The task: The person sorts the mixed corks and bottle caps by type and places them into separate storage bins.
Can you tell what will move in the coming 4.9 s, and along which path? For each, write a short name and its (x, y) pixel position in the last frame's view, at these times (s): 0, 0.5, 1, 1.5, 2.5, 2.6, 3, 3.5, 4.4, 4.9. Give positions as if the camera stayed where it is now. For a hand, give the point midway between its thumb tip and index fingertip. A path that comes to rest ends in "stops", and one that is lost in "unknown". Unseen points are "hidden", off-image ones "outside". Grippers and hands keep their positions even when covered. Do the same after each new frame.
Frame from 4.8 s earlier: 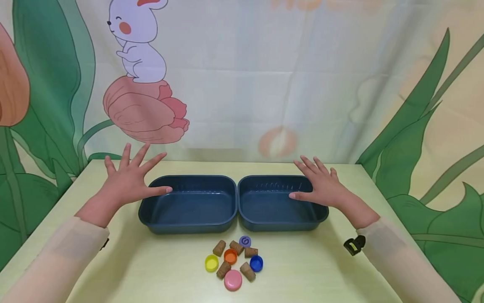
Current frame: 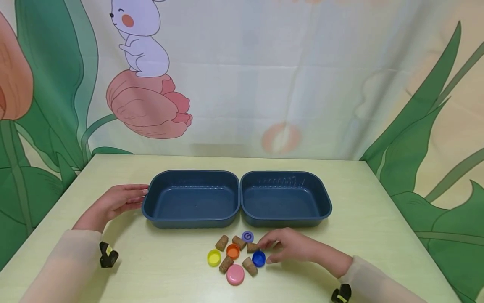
blue bottle cap: (259, 258) (259, 258) (259, 258) (258, 259) (264, 252) (265, 251) (272, 242) (278, 224) (280, 195) (276, 179)
right hand: (254, 243) (255, 246) (253, 246) (253, 247) (257, 242) (257, 241) (264, 233) (270, 217) (273, 190) (270, 175)

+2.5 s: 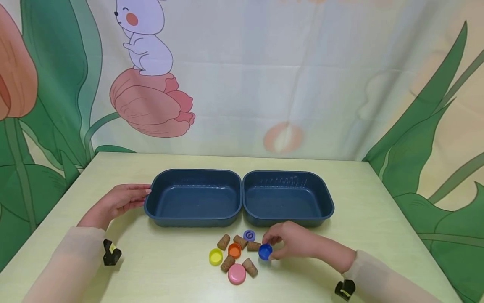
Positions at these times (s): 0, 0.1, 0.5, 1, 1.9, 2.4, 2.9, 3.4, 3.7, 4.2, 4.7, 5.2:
blue bottle cap: (265, 252) (266, 250) (274, 242) (280, 224) (282, 195) (279, 178) (274, 165) (270, 158) (267, 160) (263, 172) (261, 177) (259, 183)
right hand: (259, 241) (259, 240) (266, 233) (273, 217) (275, 190) (272, 174) (268, 163) (264, 157) (261, 159) (256, 168) (255, 173) (252, 178)

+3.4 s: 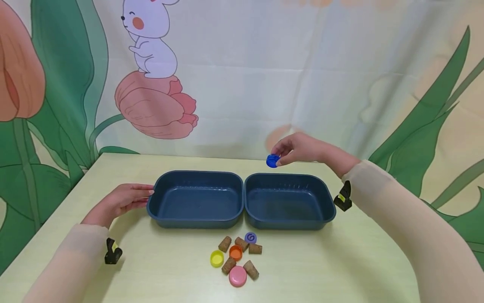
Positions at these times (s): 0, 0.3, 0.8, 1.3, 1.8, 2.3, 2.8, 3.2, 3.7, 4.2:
blue bottle cap: (272, 161) (269, 162) (265, 174) (263, 180) (261, 185) (260, 193) (259, 197) (258, 199) stops
right hand: (266, 160) (263, 161) (258, 170) (257, 175) (254, 180) (254, 186) (252, 189) (251, 191) stops

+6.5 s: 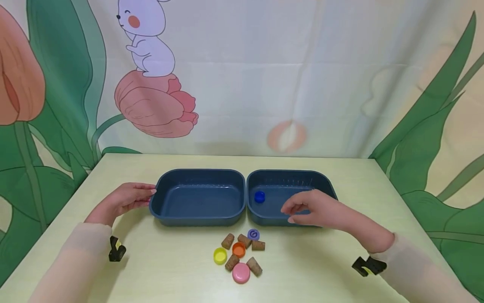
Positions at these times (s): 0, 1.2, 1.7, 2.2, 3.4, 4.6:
brown cork: (259, 246) (259, 246) (258, 246) (258, 246) (260, 239) (262, 221)
right hand: (276, 211) (256, 234) (255, 236) (255, 236) (257, 230) (259, 215)

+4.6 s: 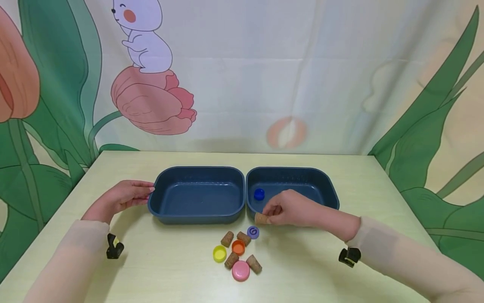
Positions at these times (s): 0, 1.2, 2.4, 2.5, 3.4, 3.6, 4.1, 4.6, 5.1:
brown cork: (262, 219) (249, 188) (221, 164) (219, 163) (196, 166) (191, 170) (188, 178) (192, 189) (193, 197)
right hand: (259, 213) (247, 184) (223, 162) (220, 160) (199, 164) (194, 167) (192, 174) (194, 183) (195, 189)

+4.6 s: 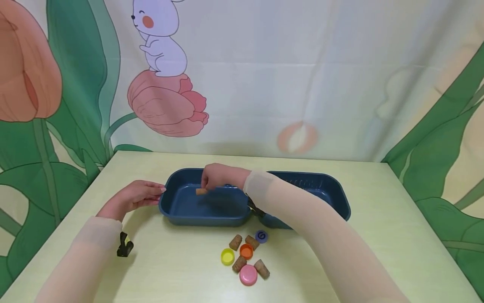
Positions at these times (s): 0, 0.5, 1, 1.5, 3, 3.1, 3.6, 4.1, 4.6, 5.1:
brown cork: (202, 191) (203, 199) (205, 204) (206, 205) stops
right hand: (204, 185) (204, 192) (206, 195) (207, 197) (220, 183) (223, 181) (240, 186) (261, 215) (264, 236) (262, 253)

